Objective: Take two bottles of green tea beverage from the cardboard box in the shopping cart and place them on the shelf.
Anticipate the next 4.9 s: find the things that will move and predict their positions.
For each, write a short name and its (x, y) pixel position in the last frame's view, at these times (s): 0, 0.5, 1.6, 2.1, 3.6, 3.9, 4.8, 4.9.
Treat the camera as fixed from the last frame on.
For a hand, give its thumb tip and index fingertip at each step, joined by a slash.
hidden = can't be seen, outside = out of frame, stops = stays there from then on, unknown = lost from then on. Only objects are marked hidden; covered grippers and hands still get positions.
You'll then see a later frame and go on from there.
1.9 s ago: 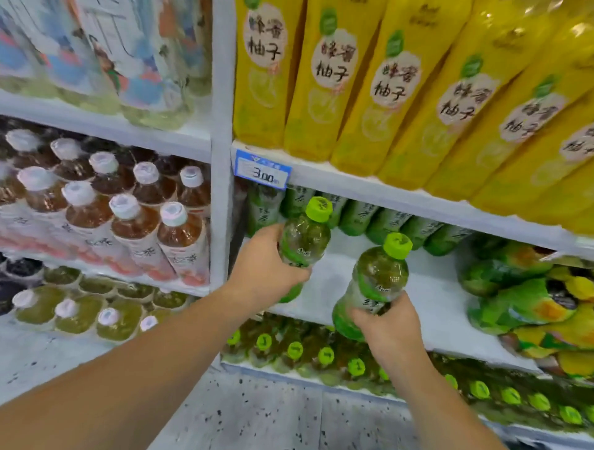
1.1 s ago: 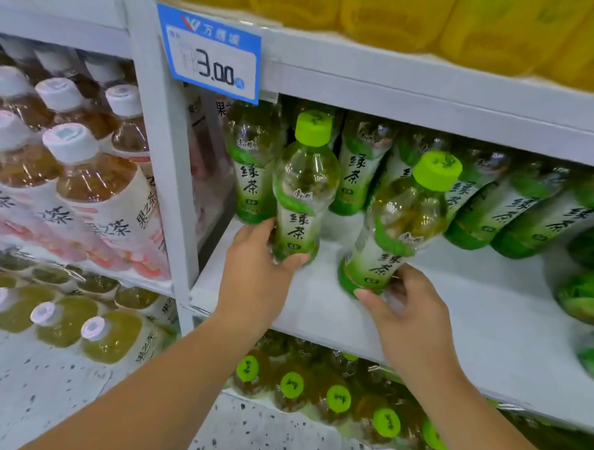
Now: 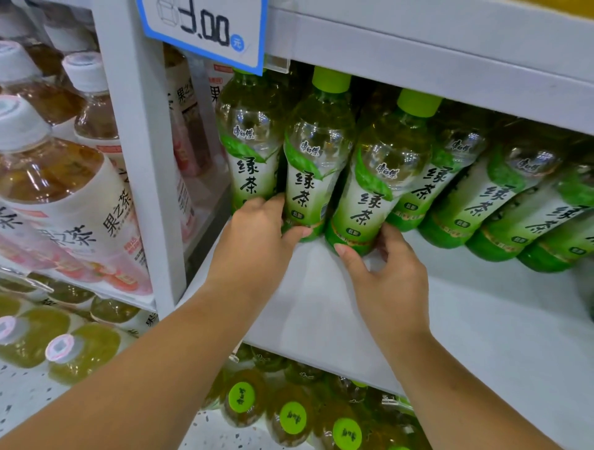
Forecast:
green tea bottle: (314, 156) (314, 159) (310, 184) stops
green tea bottle: (381, 176) (380, 176) (373, 199) stops
left hand: (307, 223)/(286, 216) (303, 235)/(284, 220) outside/(255, 391) unknown
right hand: (341, 243)/(367, 217) (341, 245)/(366, 215) outside/(436, 411) unknown

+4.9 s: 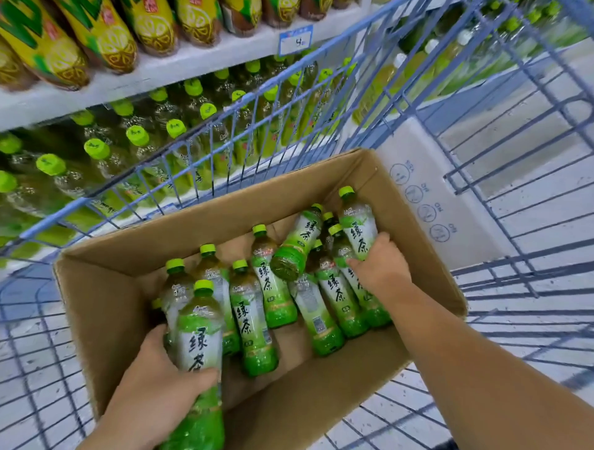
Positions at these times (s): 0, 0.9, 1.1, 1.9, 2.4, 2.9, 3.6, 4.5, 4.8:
green tea bottle: (199, 362) (193, 308) (94, 321) hidden hidden hidden outside outside outside
green tea bottle: (364, 239) (299, 329) (262, 353) hidden hidden hidden outside outside outside
left hand: (229, 374)/(181, 324) (224, 338)/(207, 274) (158, 364)/(144, 269) unknown
right hand: (350, 259)/(379, 242) (268, 367)/(299, 343) (213, 402)/(268, 361) unknown

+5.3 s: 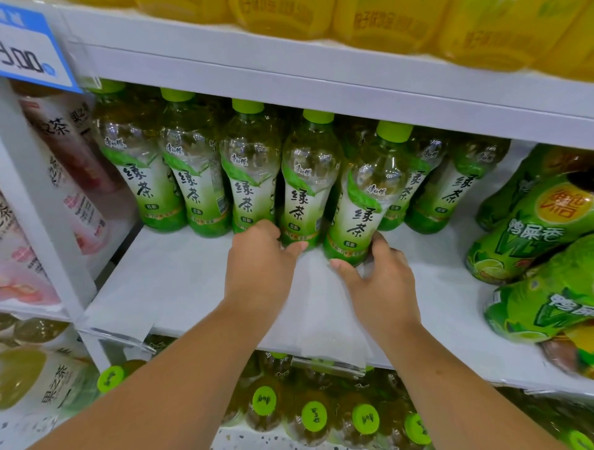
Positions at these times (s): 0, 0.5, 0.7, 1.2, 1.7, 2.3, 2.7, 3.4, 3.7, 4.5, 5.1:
green tea bottle: (306, 181) (310, 179) (311, 177) (311, 177) (311, 182) (305, 197) stops
green tea bottle: (369, 197) (367, 189) (369, 188) (366, 188) (368, 192) (358, 202) stops
left hand: (306, 241)/(282, 242) (308, 233)/(285, 233) (312, 230)/(281, 220) (311, 231)/(281, 222) (297, 238)/(280, 222) (287, 290)/(288, 274) outside/(217, 397) unknown
right hand: (334, 258)/(362, 230) (335, 248)/(358, 226) (338, 249)/(358, 225) (336, 247)/(362, 220) (335, 249)/(359, 226) (354, 294)/(366, 275) outside unknown

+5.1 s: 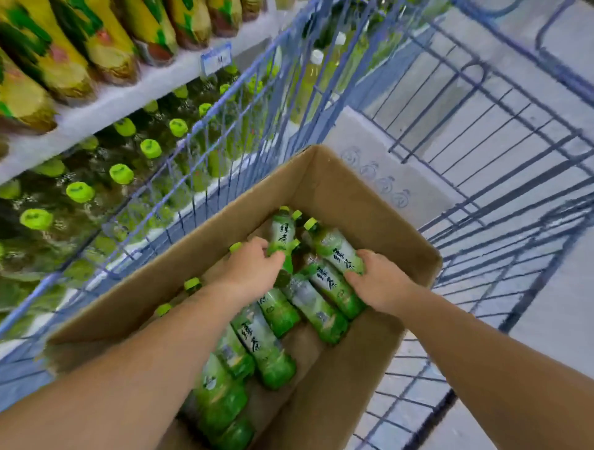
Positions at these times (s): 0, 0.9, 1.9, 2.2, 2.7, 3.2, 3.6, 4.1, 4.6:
green tea bottle: (281, 239) (278, 248) (63, 381) hidden hidden hidden hidden outside outside
green tea bottle: (339, 253) (348, 259) (298, 379) hidden hidden hidden outside outside outside
left hand: (283, 248)/(269, 246) (296, 245)/(280, 248) outside unknown
right hand: (344, 269)/(355, 259) (341, 273)/(352, 265) outside unknown

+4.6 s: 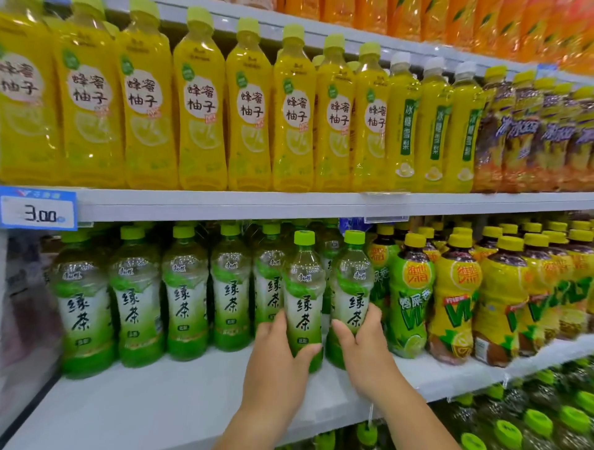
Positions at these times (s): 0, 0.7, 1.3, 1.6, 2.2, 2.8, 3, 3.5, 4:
green tea bottle: (303, 299) (311, 280) stops
green tea bottle: (351, 297) (347, 282) stops
left hand: (320, 340)/(299, 306) (329, 313)/(300, 306) (318, 316)/(291, 292) (317, 315)/(305, 313) (311, 319)/(307, 327) (322, 348)/(297, 331) (324, 371)/(305, 347) outside unknown
right hand: (334, 323)/(352, 304) (335, 313)/(353, 294) (333, 310)/(345, 304) (338, 319)/(343, 308) (341, 313)/(346, 310) (339, 331)/(349, 318) (348, 361)/(351, 343) outside/(410, 446) unknown

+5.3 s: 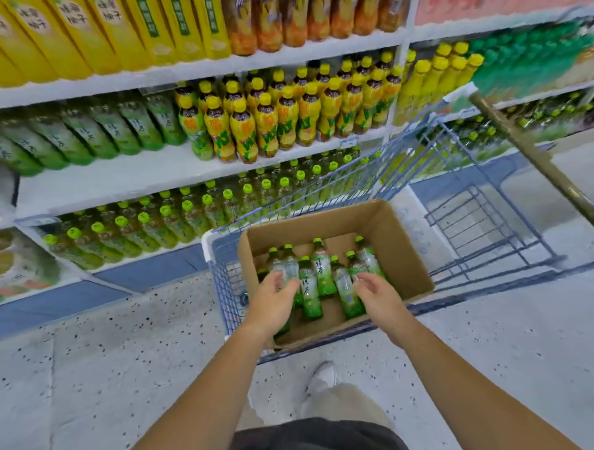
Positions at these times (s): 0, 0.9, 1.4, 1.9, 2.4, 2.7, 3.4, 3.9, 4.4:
green tea bottle: (277, 274) (279, 276) (287, 283) (290, 279) (287, 283) (283, 283) (267, 270) (215, 258) (55, 299)
green tea bottle: (323, 269) (323, 269) (321, 268) (317, 275) (310, 284) (318, 282) (322, 276) (292, 264) (186, 268)
left hand: (298, 272)/(283, 267) (280, 276)/(273, 285) (300, 278)/(285, 286) (301, 279)/(282, 281) (297, 286)/(281, 284) (293, 286)/(277, 285) (281, 278)/(261, 270) (226, 262)/(213, 248) (68, 301)/(45, 290)
right hand: (354, 280)/(355, 272) (329, 271)/(334, 268) (317, 271)/(327, 277) (313, 280)/(321, 279) (308, 286)/(316, 281) (314, 283)/(318, 281) (318, 275)/(320, 269) (282, 267)/(286, 254) (158, 274)/(167, 254)

